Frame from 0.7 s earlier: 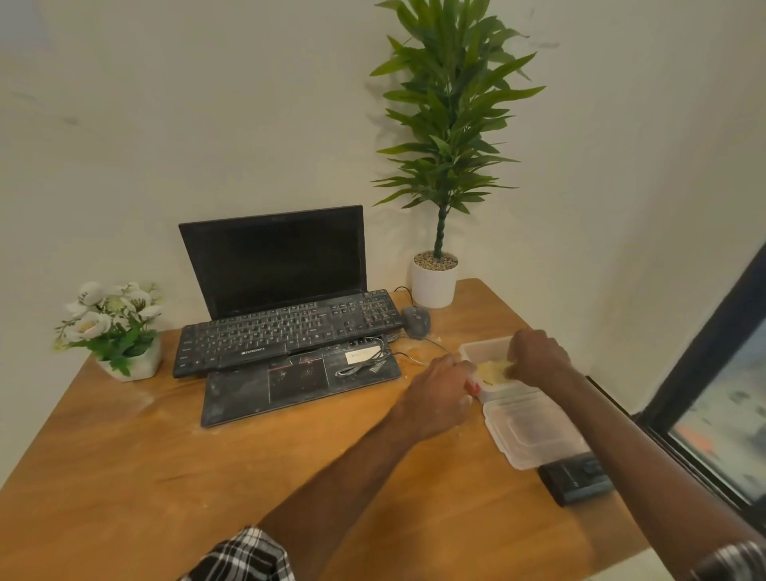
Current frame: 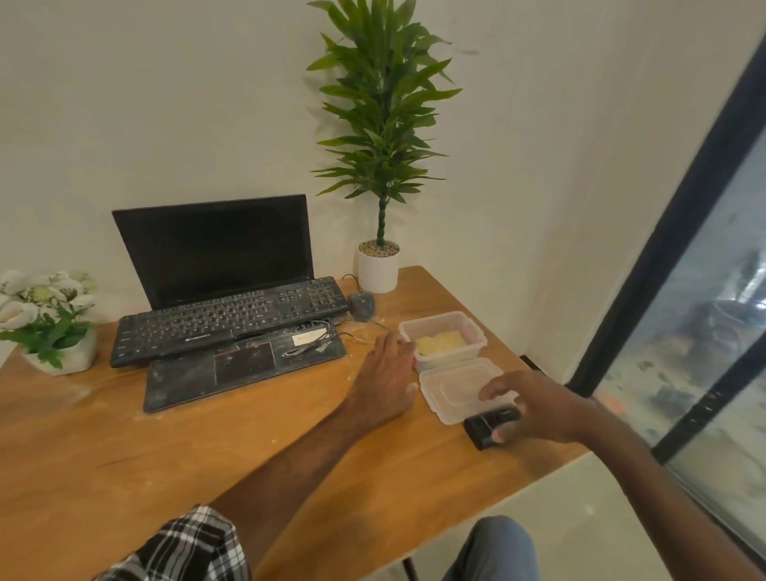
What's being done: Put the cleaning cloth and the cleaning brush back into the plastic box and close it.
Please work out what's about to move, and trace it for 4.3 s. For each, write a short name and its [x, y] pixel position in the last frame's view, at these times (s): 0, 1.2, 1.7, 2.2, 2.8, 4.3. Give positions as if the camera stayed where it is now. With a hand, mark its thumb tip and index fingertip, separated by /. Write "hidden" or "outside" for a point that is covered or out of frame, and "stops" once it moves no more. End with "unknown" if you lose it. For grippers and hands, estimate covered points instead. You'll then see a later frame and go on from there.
black cleaning brush: [493, 426] [429, 329] [434, 342] [434, 342] [434, 342] hidden
clear plastic lid: [464, 389] [464, 389] [464, 389] [469, 384] [446, 316] [422, 388]
clear plastic box with red latches: [442, 341] [442, 341] [442, 341] [442, 341] [442, 341] [422, 403]
left hand: [410, 386]/[413, 348] [406, 391]/[415, 346] [404, 390]/[404, 373] [433, 404]/[426, 397] [394, 335]/[404, 329] [378, 395]/[368, 399]
right hand: [495, 437]/[482, 401] [443, 347]/[431, 324] [460, 337]/[461, 335] [510, 366]/[512, 369] [489, 312]/[478, 302] [460, 389]/[465, 399]

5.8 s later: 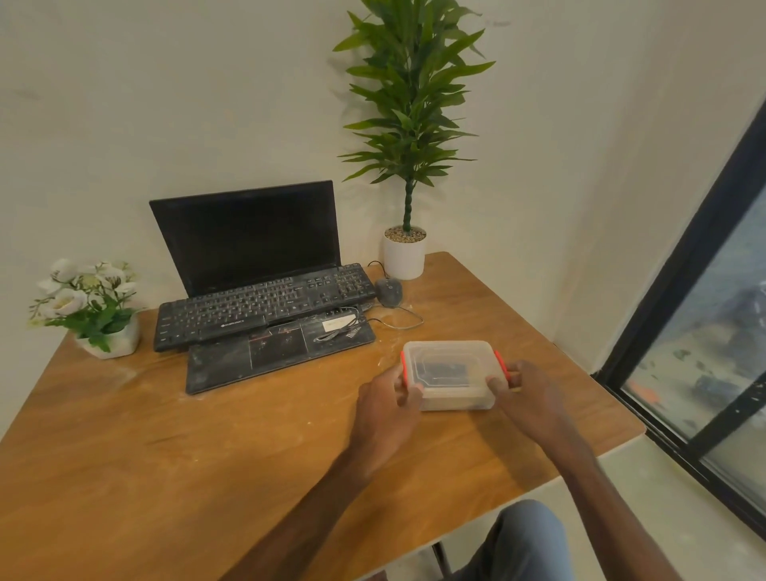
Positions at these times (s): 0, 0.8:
clear plastic lid: [452, 368] [445, 276]
clear plastic box with red latches: [452, 382] [444, 285]
left hand: [417, 380]/[416, 360] [433, 311]/[423, 283]
right hand: [491, 376]/[502, 368] [474, 281]/[478, 286]

